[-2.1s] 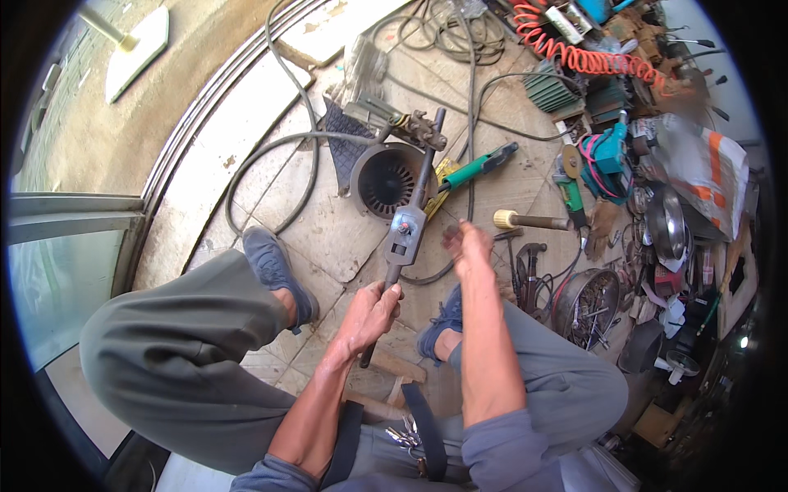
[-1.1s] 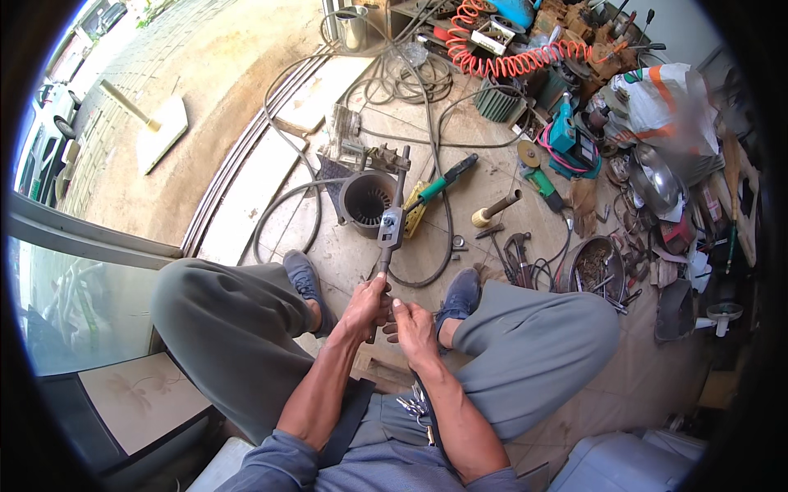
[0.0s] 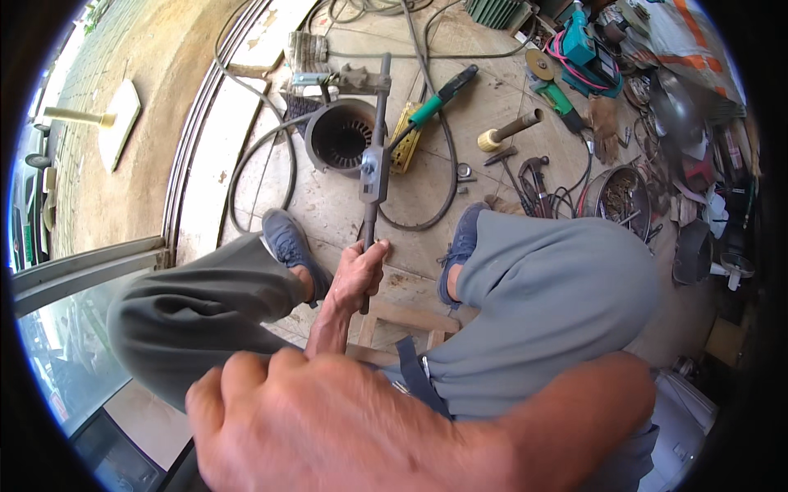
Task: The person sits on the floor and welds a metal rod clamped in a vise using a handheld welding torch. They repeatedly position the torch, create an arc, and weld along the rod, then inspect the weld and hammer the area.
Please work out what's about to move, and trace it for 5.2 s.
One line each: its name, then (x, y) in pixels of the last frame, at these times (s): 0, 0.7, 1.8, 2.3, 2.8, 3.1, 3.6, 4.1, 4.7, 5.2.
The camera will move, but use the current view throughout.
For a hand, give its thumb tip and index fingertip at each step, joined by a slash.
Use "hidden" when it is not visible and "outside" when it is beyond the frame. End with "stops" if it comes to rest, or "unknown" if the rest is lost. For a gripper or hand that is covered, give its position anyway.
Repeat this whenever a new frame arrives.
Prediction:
steel tap wrench with attached welding ground clamp: (374, 172) (382, 193) (361, 172) (365, 172) (374, 176) (385, 179) (381, 178) (374, 166) (379, 169) (399, 179)
left hand: (380, 243)/(374, 257) (393, 250)/(384, 264) (398, 238)/(388, 256) (400, 239)/(391, 259) (401, 236)/(402, 257) (398, 231)/(405, 255) (394, 232)/(402, 253) (386, 226)/(386, 244) (397, 225)/(401, 247) (409, 229)/(412, 245)
right hand: (317, 371)/(326, 343) (385, 367)/(382, 349) (398, 316)/(385, 282) (398, 303)/(385, 273) (402, 302)/(379, 270) (402, 301)/(382, 270) (397, 309)/(382, 280) (437, 307)/(418, 283) (436, 306)/(422, 281) (415, 308)/(405, 269)

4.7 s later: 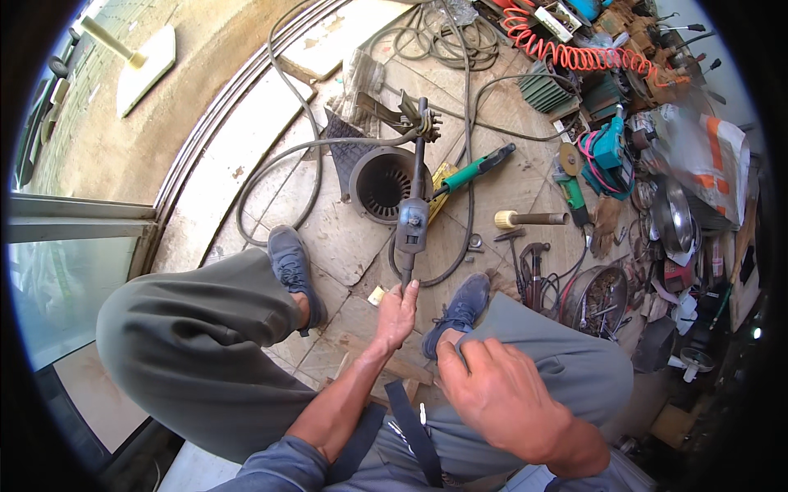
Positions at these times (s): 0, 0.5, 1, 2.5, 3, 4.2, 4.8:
steel tap wrench with attached welding ground clamp: (412, 223) (427, 236) (425, 231) (408, 219) (408, 219) (390, 215) (389, 217)
left hand: (416, 281)/(410, 301) (425, 288)/(422, 301) (429, 285)/(428, 295) (414, 279)/(408, 300) (414, 280)/(408, 300) (389, 290)/(379, 309) (389, 289)/(379, 307)
right hand: (464, 378)/(460, 355) (441, 374)/(441, 339) (449, 370)/(447, 339) (503, 352)/(500, 340) (503, 353)/(500, 339) (427, 373)/(429, 371) (483, 328)/(487, 326)

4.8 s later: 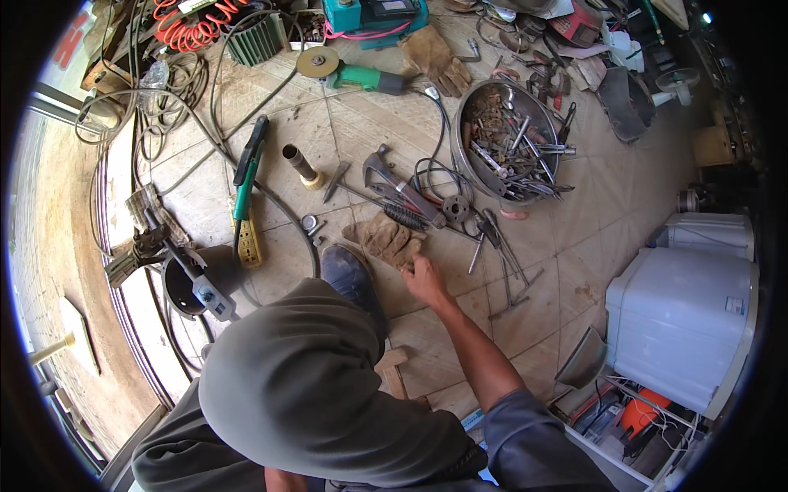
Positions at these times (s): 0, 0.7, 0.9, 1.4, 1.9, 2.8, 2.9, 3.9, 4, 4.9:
steel tap wrench with attached welding ground clamp: (212, 296) (225, 292) (231, 284) (232, 276) (254, 265) (258, 265) (259, 266) (260, 270) stops
claw hammer: (399, 183) (398, 179) (409, 174) (447, 77) (208, 288) (219, 291) (220, 289) (222, 286) (223, 283) (223, 289)
left hand: (267, 338)/(275, 355) (280, 325)/(287, 342) (286, 317)/(292, 335) (269, 307)/(282, 322) (280, 304)/(293, 307) (283, 305)/(295, 307) (283, 305)/(295, 308) (283, 306)/(297, 311) stops
right hand: (407, 270)/(412, 263) (425, 212)/(434, 195) (432, 209)/(447, 192) (406, 6)/(392, 5) (255, 332)/(271, 325) (258, 323)/(263, 315) (259, 323)/(265, 316) (259, 319)/(269, 316) (258, 320)/(268, 317) (260, 325)/(270, 322)

